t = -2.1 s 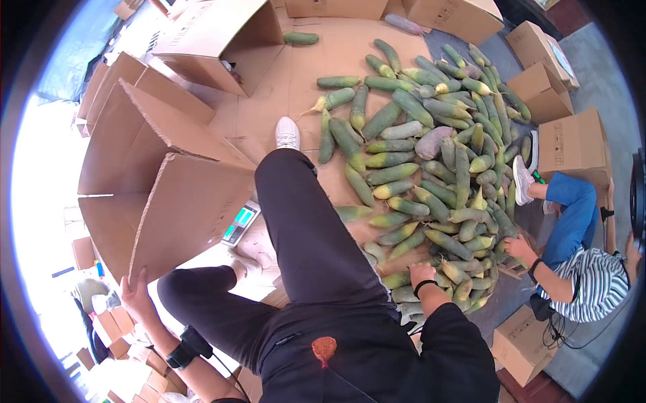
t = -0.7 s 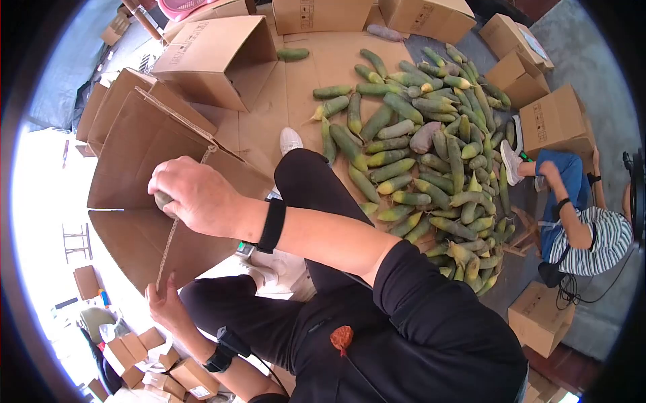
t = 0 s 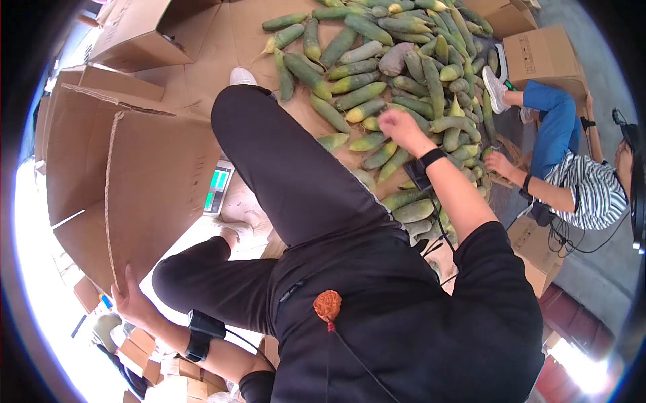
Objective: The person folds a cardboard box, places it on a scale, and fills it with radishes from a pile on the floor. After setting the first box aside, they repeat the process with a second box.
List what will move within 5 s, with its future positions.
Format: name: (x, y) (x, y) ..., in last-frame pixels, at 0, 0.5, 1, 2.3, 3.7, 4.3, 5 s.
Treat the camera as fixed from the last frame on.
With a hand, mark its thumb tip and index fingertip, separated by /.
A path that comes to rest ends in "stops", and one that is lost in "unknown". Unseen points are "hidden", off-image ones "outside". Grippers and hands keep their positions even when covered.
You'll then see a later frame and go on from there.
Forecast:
long pale green radish: hidden (448, 185) (443, 173) (222, 9) hidden hidden hidden
left hand: (125, 269)/(120, 274) (127, 265)/(118, 271) (126, 269)/(120, 274) (125, 270)/(126, 288) (123, 267)/(117, 276) stops
right hand: (380, 125)/(381, 123) (390, 210)/(391, 210) (436, 176)/(436, 162) outside (435, 128)/(435, 124) (448, 181)/(460, 170) (451, 190)/(452, 186)

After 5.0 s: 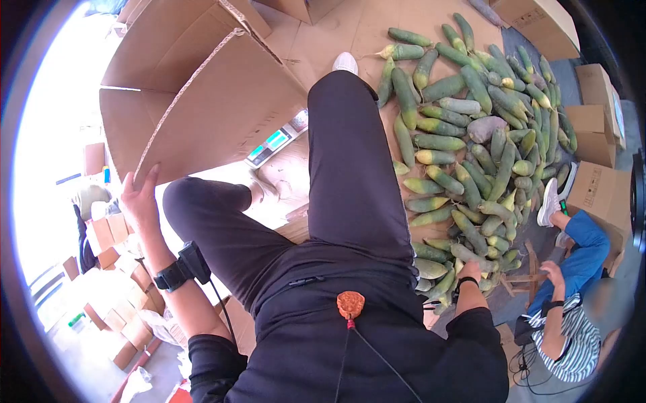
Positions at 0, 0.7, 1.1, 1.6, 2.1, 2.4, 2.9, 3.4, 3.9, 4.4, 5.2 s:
large green radish with yellow end: (469, 257) (467, 240) (431, 7) (169, 78) hidden hidden hidden hidden (239, 47) stops
green radish with yellow end and thin root: (435, 157) (435, 157) (435, 157) (435, 157) (435, 157) (435, 157) (435, 157) (436, 159) (437, 167) (431, 121) (213, 75)
left hand: (154, 166)/(142, 169) (150, 170)/(141, 174) (152, 170)/(142, 185) (151, 170)/(141, 183) (152, 169)/(143, 175) (152, 167)/(145, 171) (154, 167)/(144, 168) (152, 169)/(146, 170) (152, 171)/(144, 174) (145, 170)/(113, 167) (177, 170)/(154, 165)
right hand: (466, 269)/(468, 266) (484, 243)/(488, 236) (542, 55)/(547, 23) (144, 63)/(136, 58) (403, 44)/(400, 34) (447, 163)/(447, 160) (420, 182)/(419, 179) (408, 157)/(410, 151) (443, 164)/(441, 161) (461, 106)/(456, 103) (165, 43)/(155, 53)

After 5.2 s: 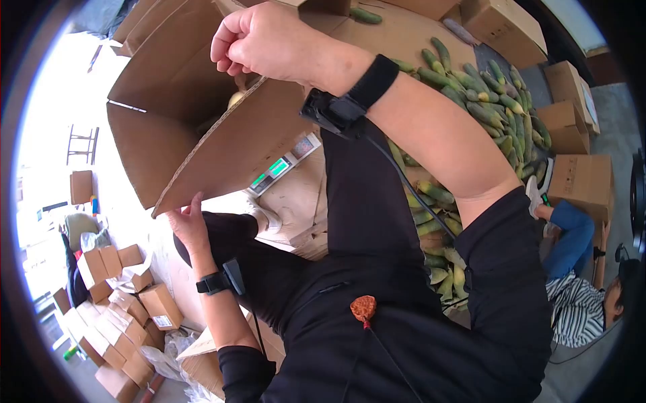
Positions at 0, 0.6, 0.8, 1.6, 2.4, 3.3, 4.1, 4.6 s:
short green radish: (436, 191) (436, 191) (436, 191) (430, 188) (416, 180) (283, 40) hidden hidden
left hand: (198, 194)/(172, 188) (197, 194)/(174, 189) (197, 193)/(175, 190) (199, 196)/(175, 192) (199, 196)/(176, 193) (143, 199)/(126, 189) (133, 190)/(124, 184) (126, 195)/(117, 189)
right hand: (237, 56)/(221, 63) (441, 154)/(440, 155) (448, 196)/(447, 196) (433, 209)/(444, 195) (422, 185)/(421, 189) (343, 40)/(324, 34) (411, 189)/(409, 186) (408, 192)/(406, 189)

